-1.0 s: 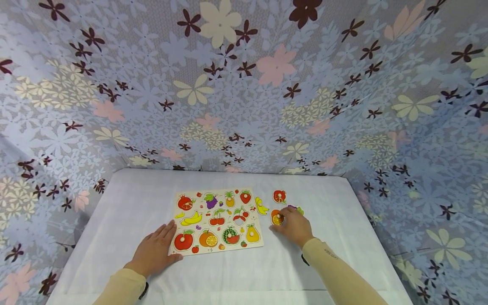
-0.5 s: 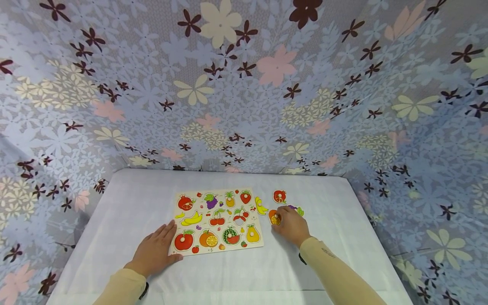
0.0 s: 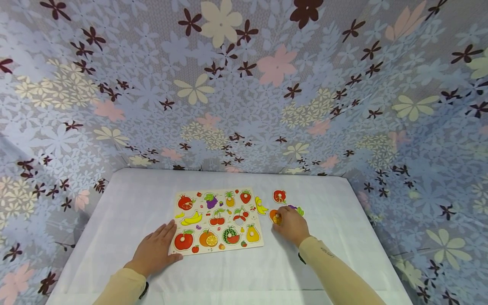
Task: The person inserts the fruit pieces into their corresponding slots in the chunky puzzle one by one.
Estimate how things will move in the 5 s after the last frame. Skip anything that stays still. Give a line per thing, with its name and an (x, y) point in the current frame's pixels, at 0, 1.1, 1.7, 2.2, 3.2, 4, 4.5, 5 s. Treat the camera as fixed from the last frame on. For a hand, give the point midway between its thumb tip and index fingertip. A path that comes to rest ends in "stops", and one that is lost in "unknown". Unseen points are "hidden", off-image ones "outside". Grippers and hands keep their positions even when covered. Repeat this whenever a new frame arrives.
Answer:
orange fruit puzzle piece: (275, 217) (275, 218) (275, 219) (275, 218) (275, 219) (242, 220) (212, 235) (207, 239)
right hand: (280, 219) (280, 219) (281, 221) (281, 220) (281, 221) (247, 224) (219, 237) (214, 239)

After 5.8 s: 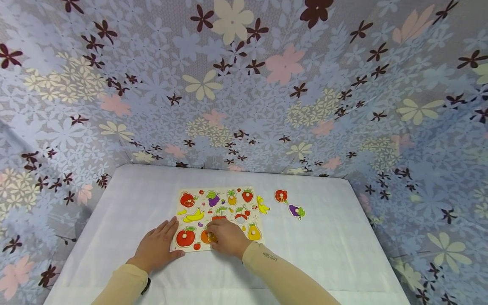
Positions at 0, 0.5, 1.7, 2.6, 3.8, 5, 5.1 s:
yellow banana puzzle piece: (262, 205) (262, 205) (262, 205) (263, 206) (267, 213) stops
right hand: (216, 237) (219, 235) (269, 209) (268, 208) (271, 215) stops

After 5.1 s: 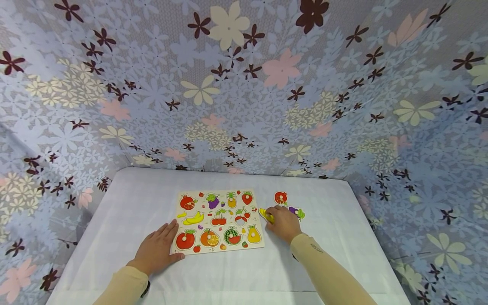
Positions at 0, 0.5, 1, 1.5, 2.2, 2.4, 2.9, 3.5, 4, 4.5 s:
yellow banana puzzle piece: (267, 216) (267, 214) (250, 208) (218, 210) (193, 219) stops
right hand: (272, 217) (272, 215) (256, 211) (225, 212) (202, 220) (200, 220) (199, 220) (199, 219) (200, 219) (220, 216)

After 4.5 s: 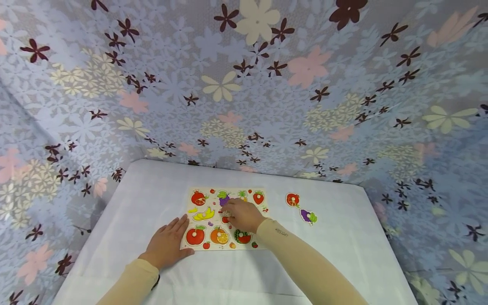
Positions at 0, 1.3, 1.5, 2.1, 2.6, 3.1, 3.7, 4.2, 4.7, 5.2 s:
purple grape puzzle piece: (308, 216) (308, 215) (308, 215) (305, 216) (302, 217) (301, 217) (300, 217) (299, 218) (299, 217) (291, 212)
right hand: (231, 214) (312, 218) (313, 219) (310, 219) (308, 218) (304, 218) (305, 219) (302, 219) (302, 218) (294, 214)

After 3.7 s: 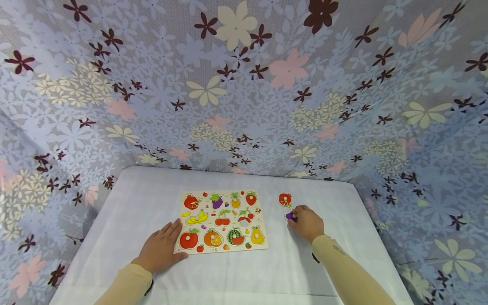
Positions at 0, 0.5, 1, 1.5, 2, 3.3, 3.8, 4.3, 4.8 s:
purple grape puzzle piece: (292, 216) (291, 217) (290, 216) (282, 211) (255, 207) (216, 201) stops
right hand: (297, 217) (294, 218) (294, 217) (286, 213) (258, 210) (220, 204) (219, 204) (219, 202) (230, 201)

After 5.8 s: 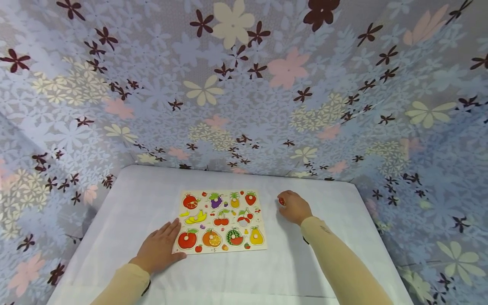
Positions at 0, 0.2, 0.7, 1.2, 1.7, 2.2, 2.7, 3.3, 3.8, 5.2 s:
red pomegranate puzzle piece: (283, 200) (284, 200) (284, 200) (284, 202) (282, 202) (280, 202) (278, 204) (278, 205) (280, 205) (268, 202)
right hand: (284, 202) (288, 202) (291, 201) (289, 204) (288, 203) (285, 203) (283, 206) (283, 207) (284, 206) (273, 205)

